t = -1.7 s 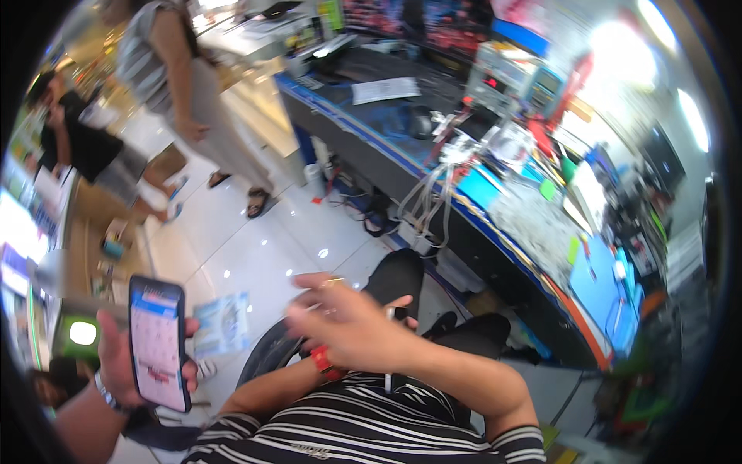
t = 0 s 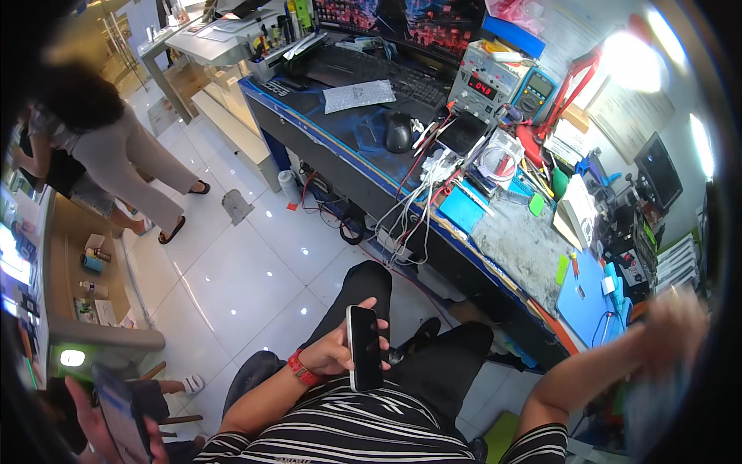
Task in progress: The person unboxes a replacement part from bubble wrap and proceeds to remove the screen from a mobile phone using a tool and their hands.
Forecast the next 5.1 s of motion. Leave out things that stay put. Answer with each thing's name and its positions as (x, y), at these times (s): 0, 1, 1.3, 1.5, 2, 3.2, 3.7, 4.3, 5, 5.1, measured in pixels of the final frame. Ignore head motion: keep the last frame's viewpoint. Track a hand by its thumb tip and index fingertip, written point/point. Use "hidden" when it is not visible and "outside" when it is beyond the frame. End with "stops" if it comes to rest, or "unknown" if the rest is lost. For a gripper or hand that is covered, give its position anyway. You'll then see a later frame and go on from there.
silver phone body: (363, 348) (319, 311) (334, 316) (366, 327) (437, 361) (431, 367) (434, 377) (451, 374) (440, 384) (440, 386)
black phone screen: (366, 348) (321, 310) (338, 315) (370, 327) (439, 363) (433, 368) (436, 378) (453, 376) (441, 386) (442, 387)
light blue banknote: (655, 400) (360, 47) (377, 61) stops
left hand: (351, 368)/(377, 300) (308, 325)/(324, 274) (325, 327)/(346, 277) (361, 337)/(390, 286) (439, 368)/(469, 329) (422, 396)/(448, 317) (432, 407)/(446, 350) (443, 369)/(447, 371) (438, 396)/(444, 363) (436, 401)/(445, 364)

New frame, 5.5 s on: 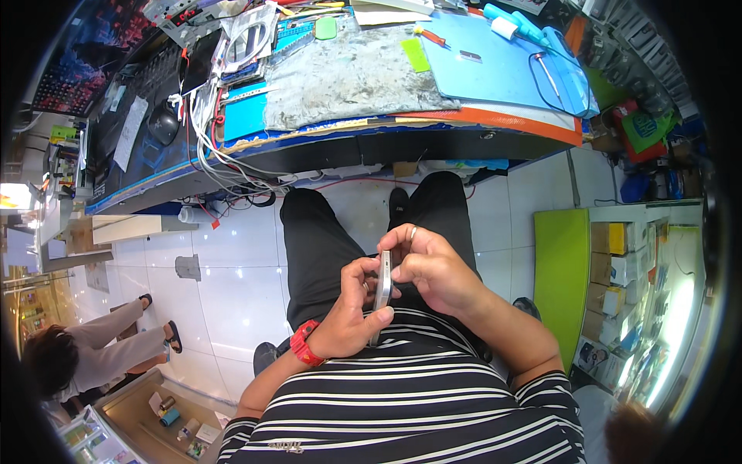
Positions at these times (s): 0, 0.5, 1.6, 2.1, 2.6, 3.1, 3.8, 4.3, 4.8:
silver phone body: (381, 295) (375, 304) (362, 310) (361, 310) (361, 312) (368, 314) (365, 310) (364, 313) (362, 320)
black phone screen: (385, 295) (378, 304) (366, 309) (366, 310) (365, 311) (372, 314) (369, 310) (369, 312) (367, 319)
left hand: (392, 312)/(376, 260) (383, 296)/(376, 245) (367, 313)/(362, 262) (364, 310)/(363, 263) (363, 305)/(361, 266) (370, 308)/(369, 273) (367, 298)/(361, 269) (365, 302)/(362, 270) (360, 306)/(358, 274)
right hand: (398, 272)/(384, 249) (390, 273)/(381, 258) (376, 335)/(354, 256) (376, 320)/(356, 261) (373, 320)/(358, 267) (376, 291)/(368, 270) (376, 303)/(365, 270) (379, 342)/(367, 261) (378, 358)/(367, 272)

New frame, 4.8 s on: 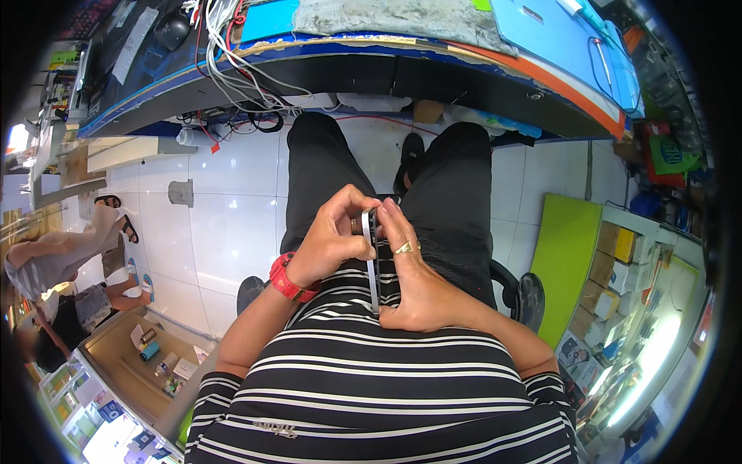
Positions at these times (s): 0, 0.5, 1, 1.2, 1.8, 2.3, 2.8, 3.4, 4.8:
silver phone body: (370, 262) (370, 258) (367, 258) (364, 252) (374, 238) (357, 290) (371, 206) (360, 206) (353, 204)
black phone screen: (376, 262) (376, 258) (373, 258) (370, 250) (376, 237) (358, 292) (375, 204) (366, 201) (358, 199)
left hand: (370, 246)/(373, 209) (371, 245)/(376, 206) (368, 243)/(374, 205) (363, 243)/(370, 195) (361, 274)/(356, 168) (359, 243)/(409, 230) (372, 191)/(362, 136) (365, 196)/(346, 135) (367, 221)/(328, 136)
right hand: (380, 309)/(383, 208) (377, 293)/(387, 194) (378, 301)/(390, 199) (379, 285)/(405, 185) (387, 280)/(401, 185) (404, 267)/(372, 242) (420, 266)/(417, 249) (423, 259)/(419, 239) (419, 237)/(418, 222)

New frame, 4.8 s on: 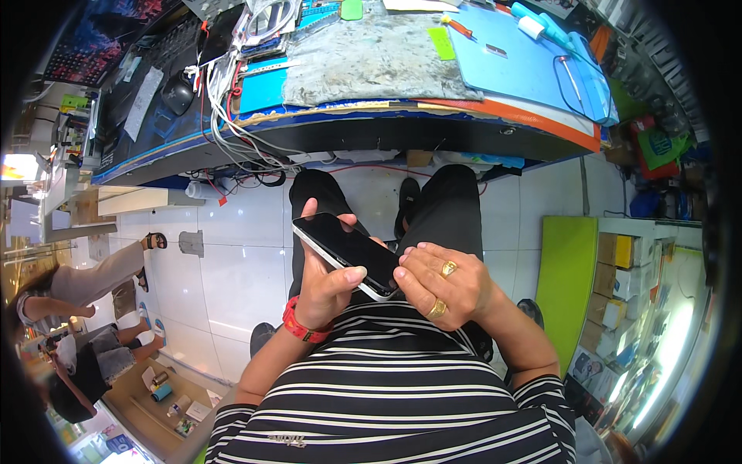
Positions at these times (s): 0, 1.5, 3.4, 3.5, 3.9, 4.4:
silver phone body: (344, 258) (364, 306) (365, 301) (366, 302) (365, 310) (348, 290)
black phone screen: (348, 253) (367, 310) (373, 300) (374, 300) (374, 308) (362, 285)
left hand: (356, 271)/(321, 198) (349, 280)/(383, 284) (382, 279)/(372, 239) (382, 280)/(373, 241) (379, 285)/(372, 252) (353, 263)/(349, 231)
right hand: (403, 280)/(399, 268) (418, 298)/(392, 272) (368, 338)/(388, 245) (368, 339)/(388, 248) (374, 355)/(384, 264) (378, 336)/(384, 253)

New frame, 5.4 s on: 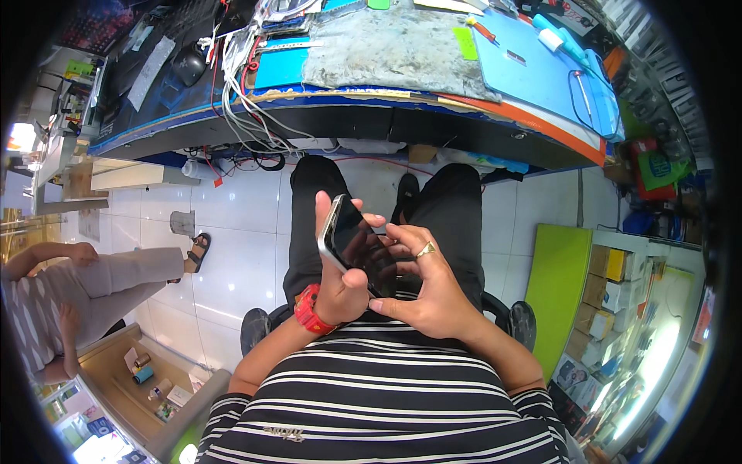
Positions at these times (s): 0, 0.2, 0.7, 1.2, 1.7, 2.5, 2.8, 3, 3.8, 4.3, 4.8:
silver phone body: (354, 251) (353, 254) (347, 249) (345, 245) (341, 239) (371, 254) (377, 249) (378, 228) (375, 191) (361, 88) (370, 57)
black phone screen: (361, 247) (360, 251) (358, 239) (354, 233) (346, 226) (374, 254) (381, 250) (388, 220) (436, 132) (552, 73) (541, 76)
left hand: (350, 278)/(334, 196) (347, 301)/(328, 199) (335, 232)/(303, 181) (297, 226)/(303, 179) (289, 234)/(304, 181) (319, 227)/(383, 212) (326, 236)/(394, 212) (315, 184)/(398, 188) (298, 154)/(377, 157) (296, 40)/(352, 54) (343, 9)/(343, 35)
right hand: (375, 304)/(387, 227) (375, 302)/(387, 223) (383, 279)/(385, 246) (385, 260)/(388, 244) (383, 264)/(385, 235) (431, 246)/(422, 228) (438, 246)/(431, 226) (445, 216)/(438, 197) (494, 151)/(498, 133) (570, 88)/(564, 94) (561, 88)/(563, 95)

